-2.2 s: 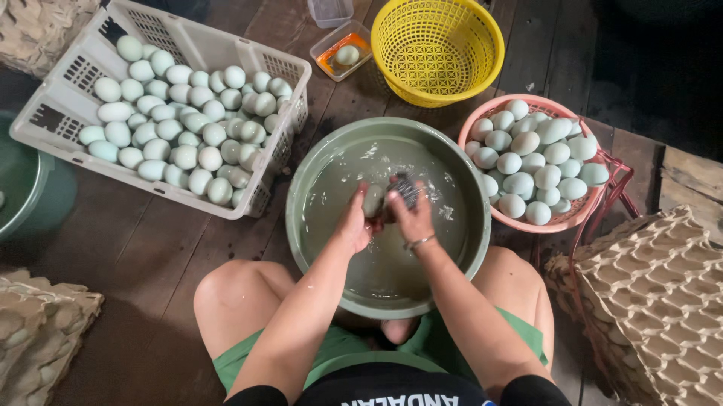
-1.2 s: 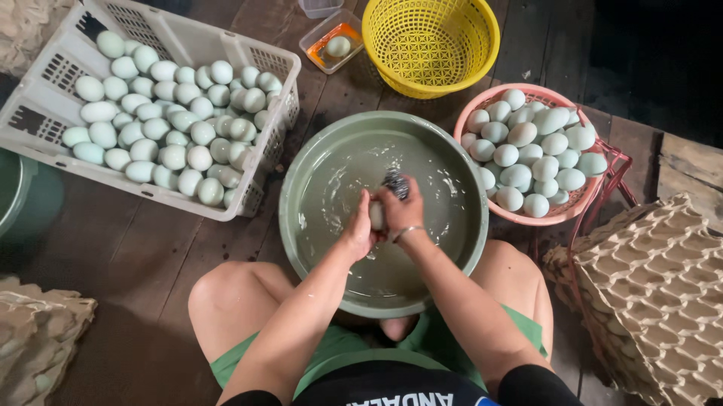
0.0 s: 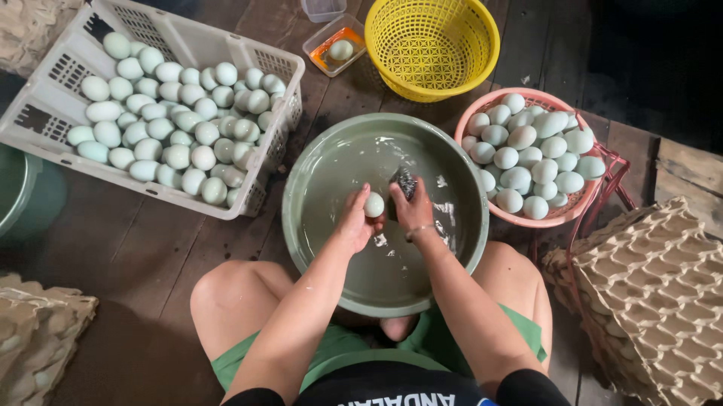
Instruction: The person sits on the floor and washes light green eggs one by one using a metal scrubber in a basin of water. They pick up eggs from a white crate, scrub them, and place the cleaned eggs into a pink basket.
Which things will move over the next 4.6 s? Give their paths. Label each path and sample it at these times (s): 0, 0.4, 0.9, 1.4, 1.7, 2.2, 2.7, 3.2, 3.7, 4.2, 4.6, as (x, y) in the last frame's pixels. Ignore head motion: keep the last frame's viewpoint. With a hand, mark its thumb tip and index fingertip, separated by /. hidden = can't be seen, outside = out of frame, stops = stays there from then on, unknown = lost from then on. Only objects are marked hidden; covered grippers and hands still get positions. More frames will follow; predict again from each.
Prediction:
metal scrubber: (404, 183) (400, 185) (398, 184) (394, 187) (386, 196) (415, 179) (381, 194) (383, 193) hidden hidden hidden
light green egg: (374, 204) (382, 217) (375, 209) (376, 212) (378, 209) (383, 205) (376, 211) (370, 218) (356, 188) (338, 151) (254, 108)
left hand: (369, 183)/(371, 192) (378, 198)/(381, 208) (367, 190)/(374, 198) (374, 196)/(383, 201) (367, 194)/(382, 202) (381, 187)/(372, 197) (365, 192)/(380, 194) (363, 190)/(381, 198) (372, 225)/(362, 210) (352, 155)/(342, 139) (269, 108)/(254, 107)
right hand: (390, 183)/(409, 176) (387, 188)/(397, 192) (383, 184)/(406, 184) (389, 184)/(401, 187) (386, 183)/(405, 187) (403, 171)/(415, 180) (385, 183)/(395, 180) (387, 192)/(397, 180) (396, 231)/(400, 229) (393, 220)/(391, 216) (393, 218)/(397, 215)

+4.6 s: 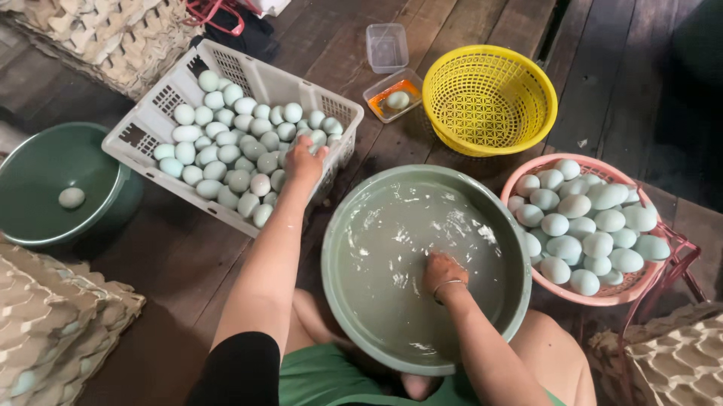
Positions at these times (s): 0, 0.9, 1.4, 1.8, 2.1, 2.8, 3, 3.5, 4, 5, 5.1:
metal scrubber: hidden hidden hidden hidden hidden (422, 247) (440, 236) (414, 250) (437, 235) (423, 241) (429, 239)
light green egg: (313, 148) (315, 164) (316, 177) stops
left hand: (325, 148)/(312, 146) (323, 160)/(321, 164) (392, 226)/(393, 225) (375, 276)/(371, 272) (371, 267)/(360, 262) (412, 243)/(417, 248) (417, 249)/(423, 256) (402, 245)/(418, 253) (396, 236)/(418, 254) (396, 232)/(415, 252) (393, 234)/(412, 252)
right hand: (427, 269)/(432, 266) (433, 273)/(435, 275) (425, 286)/(427, 289) (412, 309)/(417, 309) (419, 292)/(418, 282) (407, 253)/(422, 237) (430, 240)/(455, 236) (402, 257)/(421, 235) (424, 244)/(439, 232) (405, 249)/(421, 231) (411, 246)/(425, 232)

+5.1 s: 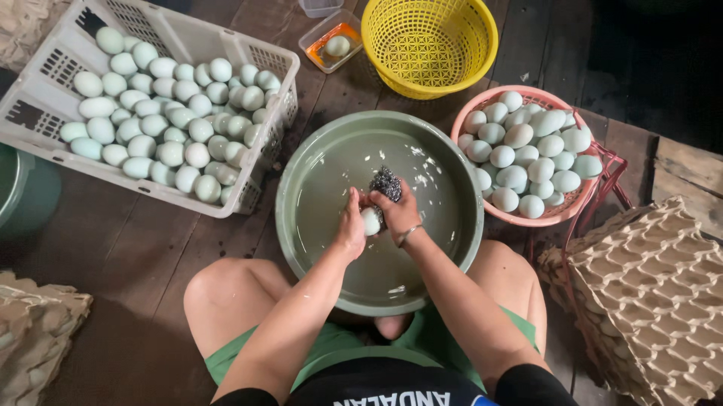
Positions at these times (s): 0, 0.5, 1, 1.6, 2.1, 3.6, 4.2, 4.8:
left hand: (350, 185)/(371, 201) (340, 186)/(362, 200) (360, 190)/(375, 203) (372, 196)/(385, 202) (374, 198)/(383, 207) (367, 191)/(376, 201) (360, 183)/(370, 191) (374, 192)/(386, 212)
right hand: (369, 195)/(382, 179) (387, 194)/(401, 170) (362, 197)/(377, 180) (370, 189)/(393, 180) (369, 191)/(387, 179) (373, 190)/(387, 180) (368, 194)/(381, 177) (381, 184)/(392, 182)

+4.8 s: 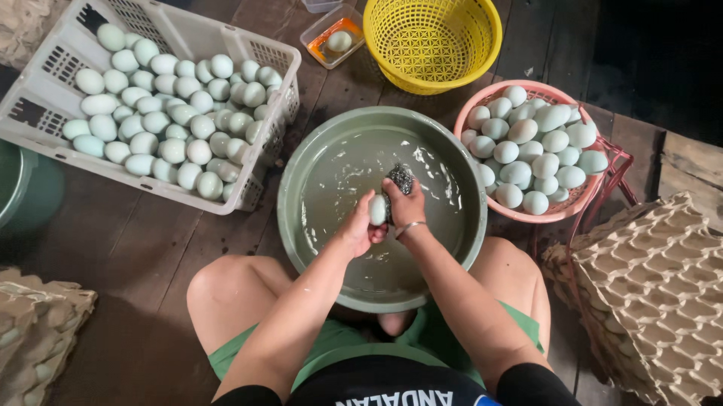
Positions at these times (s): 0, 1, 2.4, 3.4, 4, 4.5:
metal scrubber: (400, 179) (391, 183) (400, 180) (389, 186) (379, 192) (396, 189)
left hand: (375, 189)/(388, 209) (369, 193)/(383, 203) (373, 185)/(383, 204) (378, 224)/(376, 195) (366, 188)/(373, 198) (375, 222)/(367, 205)
right hand: (382, 181)/(393, 179) (377, 184)/(389, 178) (380, 183)/(400, 182) (377, 190)/(393, 189) (364, 195)/(380, 184) (382, 194)/(401, 186)

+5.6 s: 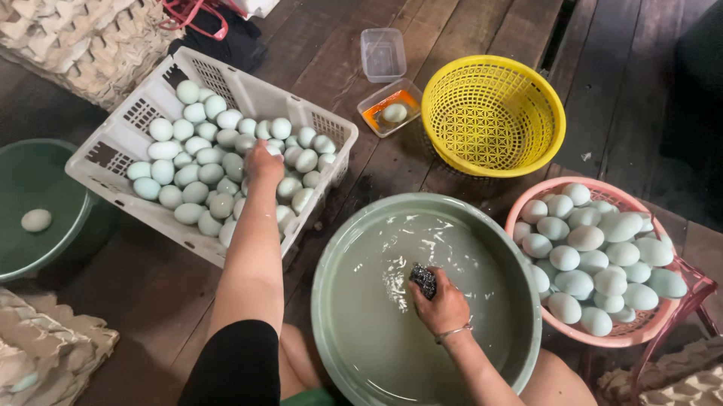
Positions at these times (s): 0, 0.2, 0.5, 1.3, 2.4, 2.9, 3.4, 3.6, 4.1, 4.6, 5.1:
metal scrubber: (423, 280) (422, 282) (416, 304) hidden (424, 284) (434, 279) (416, 281) (425, 279) (419, 283) (426, 278) (427, 283)
light green egg: (271, 150) (275, 150) (273, 155) (268, 169) stops
left hand: (279, 156)/(267, 144) (280, 157)/(270, 143) (310, 161)/(312, 145) (360, 303)/(357, 290) (397, 282)/(406, 290) (405, 284)/(412, 289) (400, 283)/(405, 286) (404, 282)/(409, 286) (404, 285)/(409, 290) (401, 277)/(410, 279) (407, 285)/(415, 289)
right hand: (412, 285)/(428, 272) (412, 288)/(428, 275) (415, 315)/(414, 295) (409, 334)/(415, 329) (403, 292)/(417, 273) (417, 286)/(432, 276) (399, 289)/(419, 271) (406, 284)/(423, 272) (401, 288)/(421, 271) (409, 280)/(425, 272) (403, 285)/(421, 278)

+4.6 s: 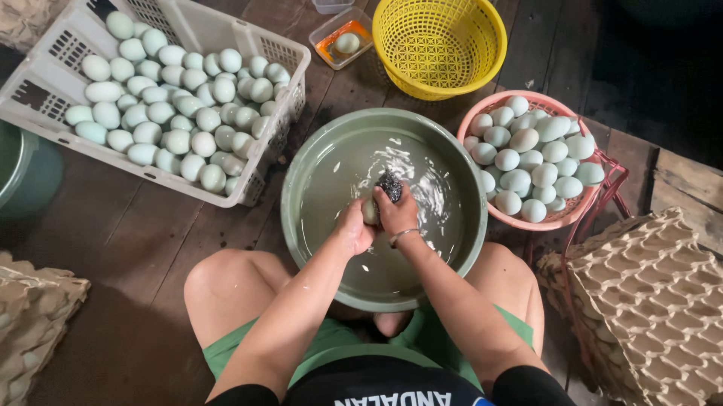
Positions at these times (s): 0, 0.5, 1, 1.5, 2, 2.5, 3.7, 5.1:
metal scrubber: (390, 186) (390, 187) (384, 191) (381, 191) (387, 188) (394, 185) (379, 196) (382, 191)
left hand: (368, 195)/(377, 197) (373, 198)/(381, 201) (364, 198)/(375, 201) (364, 197)/(376, 199) (361, 193)/(359, 199) (364, 190)/(375, 198) (377, 191)/(383, 200) (364, 194)/(375, 200)
right hand: (374, 189)/(388, 183) (369, 190)/(385, 185) (364, 196)/(387, 186) (366, 195)/(379, 184) (387, 219)/(395, 199) (377, 187)/(387, 181) (365, 200)/(383, 181) (369, 194)/(384, 180)

